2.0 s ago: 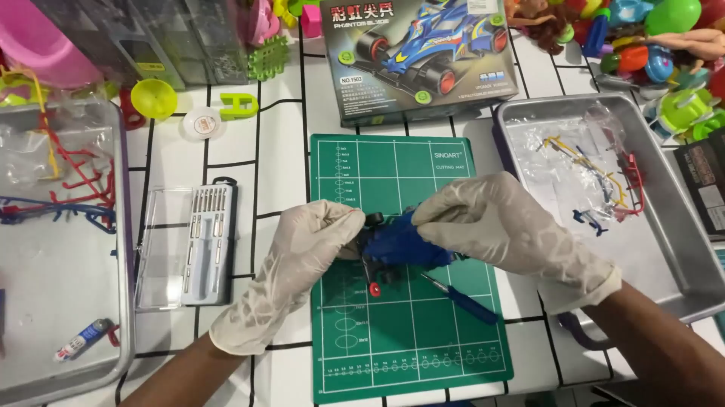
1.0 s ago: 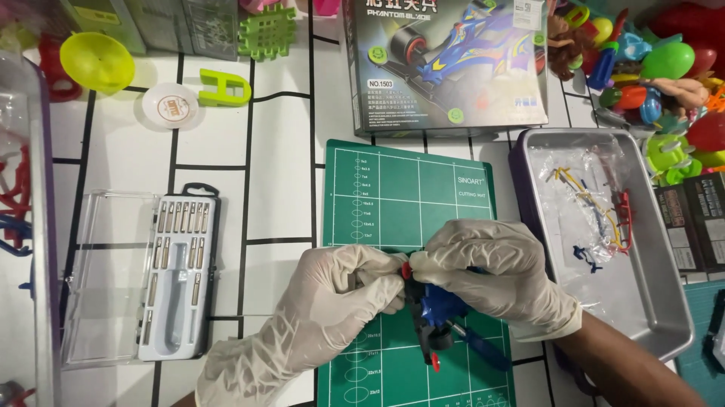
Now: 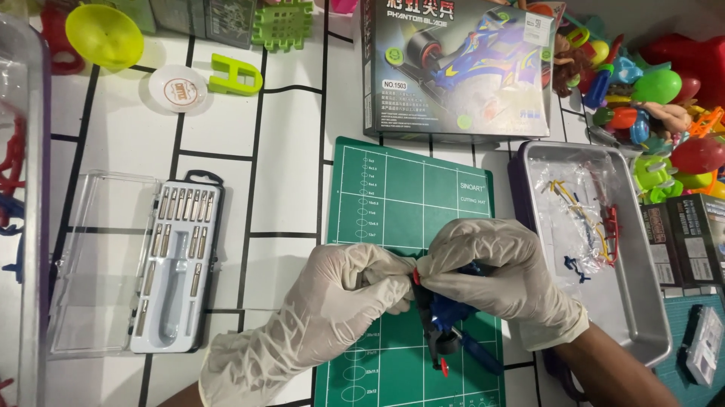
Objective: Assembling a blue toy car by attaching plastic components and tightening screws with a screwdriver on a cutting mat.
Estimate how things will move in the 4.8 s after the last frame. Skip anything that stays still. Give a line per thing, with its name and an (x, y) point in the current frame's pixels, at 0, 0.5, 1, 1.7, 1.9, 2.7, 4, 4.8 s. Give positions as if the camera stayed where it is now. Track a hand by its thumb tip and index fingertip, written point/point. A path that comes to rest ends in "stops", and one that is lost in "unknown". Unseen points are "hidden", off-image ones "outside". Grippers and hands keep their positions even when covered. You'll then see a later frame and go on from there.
blue toy car: (445, 312) (446, 314) (442, 311) (439, 309) (438, 311) (441, 313) (434, 315) (431, 318)
left hand: (407, 282)/(416, 279) (407, 282)/(416, 279) (409, 277)/(413, 278) (409, 279)/(413, 275) (383, 276)/(411, 272) (405, 276)/(413, 275) (392, 277)/(403, 275) (406, 275)/(409, 277)
right hand: (422, 284)/(433, 278) (430, 276)/(433, 277) (438, 266)/(428, 259) (444, 269)/(444, 253) (426, 272)/(419, 270) (427, 277)/(422, 270) (429, 261)/(424, 263) (425, 270)/(426, 269)

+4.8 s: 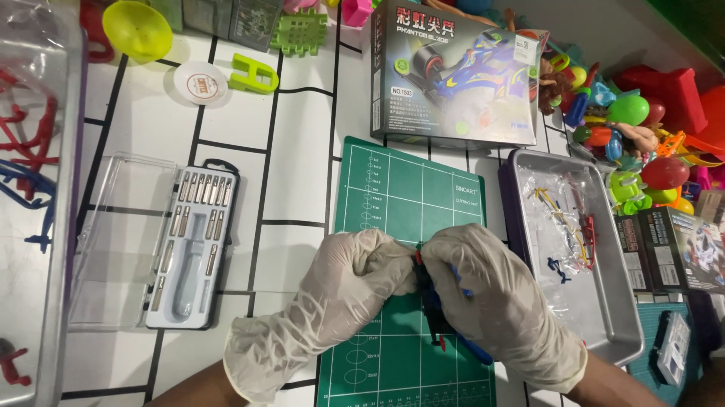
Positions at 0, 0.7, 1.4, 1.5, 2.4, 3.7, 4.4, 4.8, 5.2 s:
blue toy car: (434, 300) (444, 293) (463, 277) (464, 275) (447, 273) (440, 281) stops
blue-handled screwdriver: (476, 349) (476, 349) (460, 334) (468, 345) (485, 284) (458, 269) (470, 257) (466, 252) (445, 254)
left hand: (411, 262)/(413, 265) (412, 264)/(415, 265) (424, 268)/(417, 247) (418, 266)/(415, 243) (408, 263)/(415, 229) (424, 261)/(417, 238) (405, 256)/(403, 231) (400, 253)/(406, 237) (399, 251)/(405, 247)
right hand: (430, 255)/(431, 253) (440, 257)/(428, 256) (456, 349)/(469, 330) (467, 363)/(479, 339) (466, 290)/(486, 258) (455, 286)/(482, 263) (456, 264)/(460, 283) (446, 268)/(445, 246) (451, 261)/(450, 249)

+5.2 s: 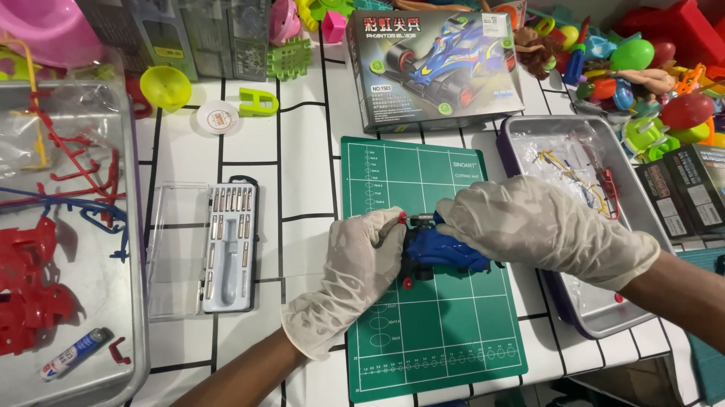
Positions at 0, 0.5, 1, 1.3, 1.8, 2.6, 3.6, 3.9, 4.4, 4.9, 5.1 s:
blue toy car: (444, 249) (448, 248) (447, 251) (448, 251) (450, 252) (453, 255) (455, 253) (459, 249) (454, 254) stops
blue-handled screwdriver: (441, 218) (455, 209) (441, 216) (453, 210) (438, 213) (433, 218) (428, 215) (425, 214) (427, 219) (440, 215) (432, 220)
left hand: (402, 224)/(407, 220) (405, 228)/(412, 226) (403, 229)/(399, 253) (402, 228)/(403, 250) (402, 230)/(391, 256) (402, 232)/(394, 254) (404, 235)/(373, 243) (395, 249)/(391, 242) (405, 243)/(387, 250) (410, 244)/(404, 246) (410, 246)/(405, 247)
right hand: (449, 224)/(445, 213) (436, 213)/(431, 218) (441, 220)/(437, 207) (444, 228)/(440, 208) (445, 218)/(431, 206) (446, 225)/(448, 217) (472, 211)/(442, 204) (480, 214)/(464, 201) (475, 215)/(446, 207) (429, 229)/(452, 220) (427, 236)/(452, 228)

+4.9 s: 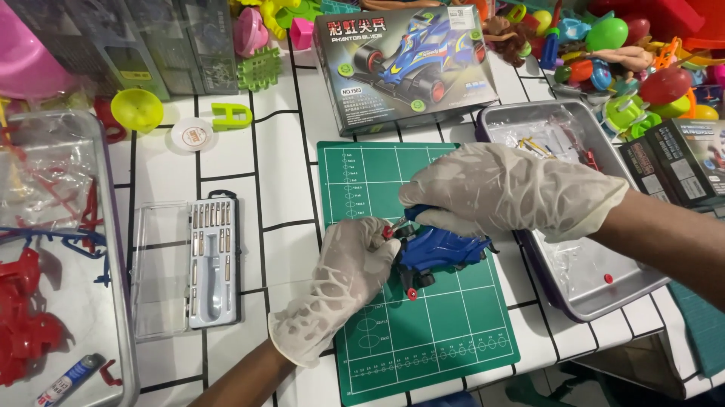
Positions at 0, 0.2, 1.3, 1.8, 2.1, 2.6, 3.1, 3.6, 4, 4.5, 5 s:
left hand: (393, 242)/(389, 245) (394, 244)/(389, 245) (396, 243)/(391, 250) (394, 244)/(390, 247) (394, 240)/(384, 245) (372, 261)/(354, 240) (385, 247)/(367, 247) (393, 249)/(386, 251) stops
right hand: (405, 226)/(430, 215) (405, 233)/(432, 223) (413, 220)/(416, 216) (420, 221)/(417, 210) (408, 222)/(420, 209) (405, 241)/(408, 193) (413, 218)/(408, 205) (403, 207)/(420, 202) (409, 218)/(413, 208) (411, 208)/(421, 212) (420, 215)/(425, 210)

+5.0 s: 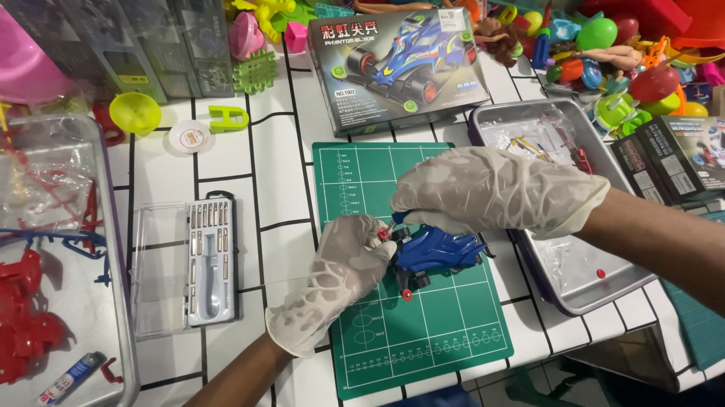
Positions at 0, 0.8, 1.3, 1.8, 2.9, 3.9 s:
blue-handled screwdriver: (400, 216) (479, 183) (606, 285) (609, 267) (543, 209) (545, 207)
left hand: (386, 248)/(381, 249) (394, 242)/(387, 237) (390, 219)/(395, 233) (377, 219)/(379, 236) (450, 283)/(427, 228) (446, 293)/(409, 214)
right hand: (411, 213)/(417, 208) (473, 197)/(464, 206) (610, 291)/(590, 282) (605, 276)/(603, 260) (553, 214)/(552, 213) (647, 236)/(617, 234)

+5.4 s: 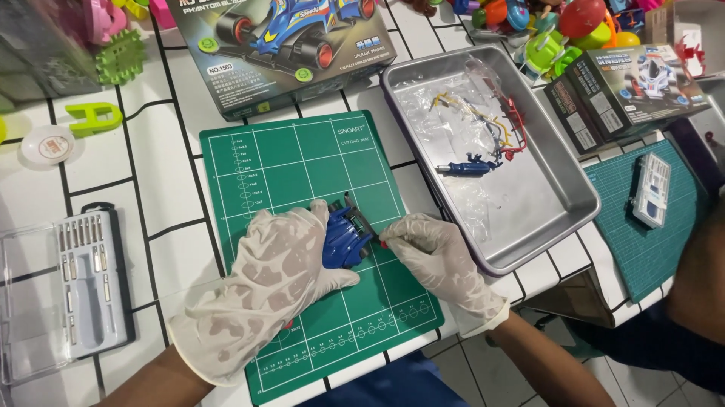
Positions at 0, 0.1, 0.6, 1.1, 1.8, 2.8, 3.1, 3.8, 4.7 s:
blue toy car: (338, 241) (337, 241) (333, 242) (322, 245) (344, 240) (309, 278) (307, 287) (321, 318) (321, 318)
small red roller wheel: (384, 243) (382, 245) (382, 243) (380, 246) (380, 244) (354, 209) hidden hidden hidden
tiny metal screw: (504, 209) (504, 209) (504, 209) (504, 209) hidden hidden hidden hidden (388, 228)
left hand: (361, 285)/(315, 214) (361, 285)/(316, 210) (356, 281)/(313, 201) (347, 275)/(304, 192) (366, 267)/(373, 204) (362, 248)/(341, 206) (375, 228)/(367, 214) (374, 224)/(372, 223) (377, 238)/(378, 252)
right hand: (389, 241)/(382, 237) (385, 245)/(379, 236) (390, 249)/(382, 230) (533, 215)/(530, 198) (505, 211)/(498, 210) (407, 250)/(403, 232) (379, 224)/(385, 213) (386, 226)/(394, 210) (403, 242)/(435, 212)

